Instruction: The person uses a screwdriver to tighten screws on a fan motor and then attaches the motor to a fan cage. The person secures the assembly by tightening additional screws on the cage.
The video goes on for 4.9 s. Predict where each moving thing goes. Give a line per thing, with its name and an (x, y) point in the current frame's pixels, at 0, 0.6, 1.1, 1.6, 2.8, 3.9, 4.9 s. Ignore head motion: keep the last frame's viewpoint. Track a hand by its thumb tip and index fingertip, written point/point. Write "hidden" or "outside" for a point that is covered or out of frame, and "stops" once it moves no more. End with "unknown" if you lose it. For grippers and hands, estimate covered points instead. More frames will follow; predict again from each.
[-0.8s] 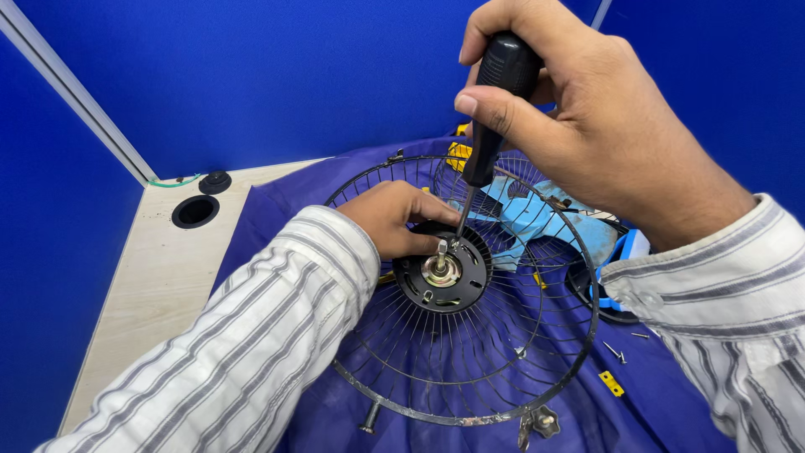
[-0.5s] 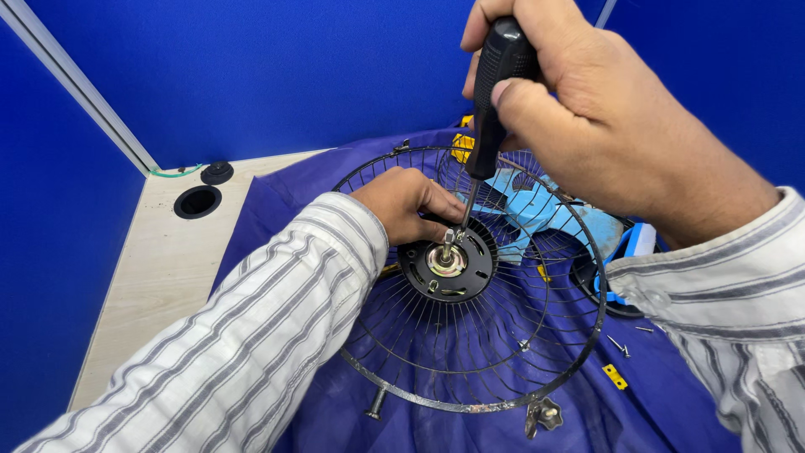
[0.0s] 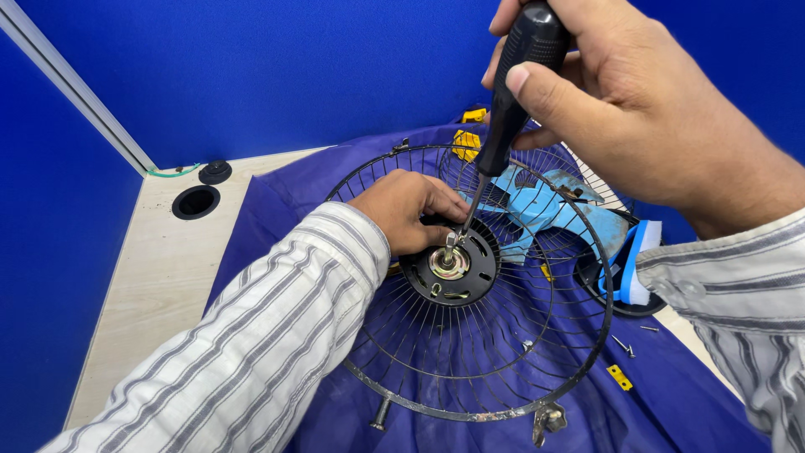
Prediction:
black-handled screwdriver: (506, 121) (510, 129) (519, 131) (525, 121) (504, 136) (507, 135) (525, 140)
right hand: (523, 78)/(501, 33) (499, 112)/(514, 55) (506, 99)/(543, 52) (509, 72)/outside (502, 109)/(497, 66) (510, 114)/(496, 86) (551, 121)/(536, 88)

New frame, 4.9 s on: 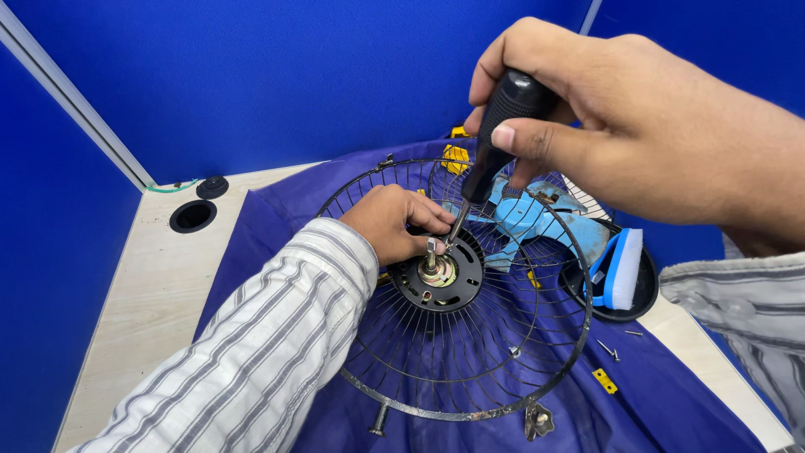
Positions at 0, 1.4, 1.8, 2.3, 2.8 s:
black-handled screwdriver: (493, 154) (483, 164) (462, 150) (461, 156) (474, 160)
right hand: (515, 136)/(500, 106) (499, 140)/(464, 142) (479, 122)/(450, 117) (458, 114)/(451, 94) (472, 115)/(481, 91)

